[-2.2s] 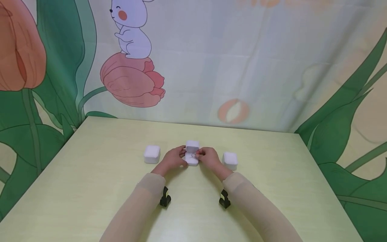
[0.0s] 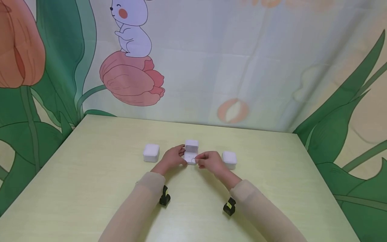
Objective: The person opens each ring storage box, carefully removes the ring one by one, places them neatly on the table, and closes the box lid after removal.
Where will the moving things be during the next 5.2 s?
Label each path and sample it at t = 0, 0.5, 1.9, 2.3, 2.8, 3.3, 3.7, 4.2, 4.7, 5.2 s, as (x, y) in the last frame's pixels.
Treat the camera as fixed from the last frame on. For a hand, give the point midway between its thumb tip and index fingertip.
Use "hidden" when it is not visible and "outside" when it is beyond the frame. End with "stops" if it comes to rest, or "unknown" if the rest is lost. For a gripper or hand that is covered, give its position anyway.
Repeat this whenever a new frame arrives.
small silver ring: (193, 161) (193, 166) (189, 180) (189, 184) stops
right hand: (191, 156) (191, 160) (187, 172) (187, 176) stops

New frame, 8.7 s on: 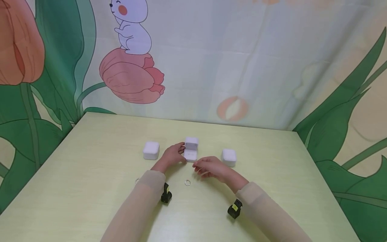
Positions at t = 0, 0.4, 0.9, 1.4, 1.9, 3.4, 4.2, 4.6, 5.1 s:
right hand: (190, 161) (191, 156) (193, 149) (194, 139) (194, 132) (193, 133) (189, 137) stops

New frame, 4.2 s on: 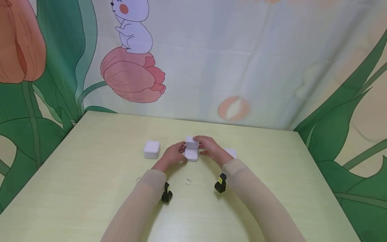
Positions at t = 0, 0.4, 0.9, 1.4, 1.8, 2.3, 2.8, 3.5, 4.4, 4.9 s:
right hand: (190, 136) (190, 138) (191, 138) (190, 139) (190, 139) (191, 139) (190, 140) (190, 142) (190, 143) (189, 145)

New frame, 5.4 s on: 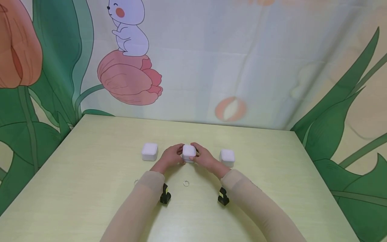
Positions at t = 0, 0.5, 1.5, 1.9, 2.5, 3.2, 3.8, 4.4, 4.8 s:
right hand: (187, 147) (187, 147) (187, 148) (187, 148) (191, 145) (198, 147) (204, 156) (212, 158) (217, 157)

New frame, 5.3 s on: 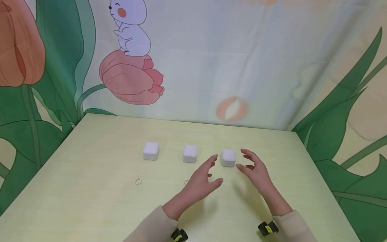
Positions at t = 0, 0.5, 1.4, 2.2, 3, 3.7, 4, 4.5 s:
left hand: (212, 161) (216, 155) stops
right hand: (230, 152) (231, 151) (226, 151) (223, 152) (223, 152) stops

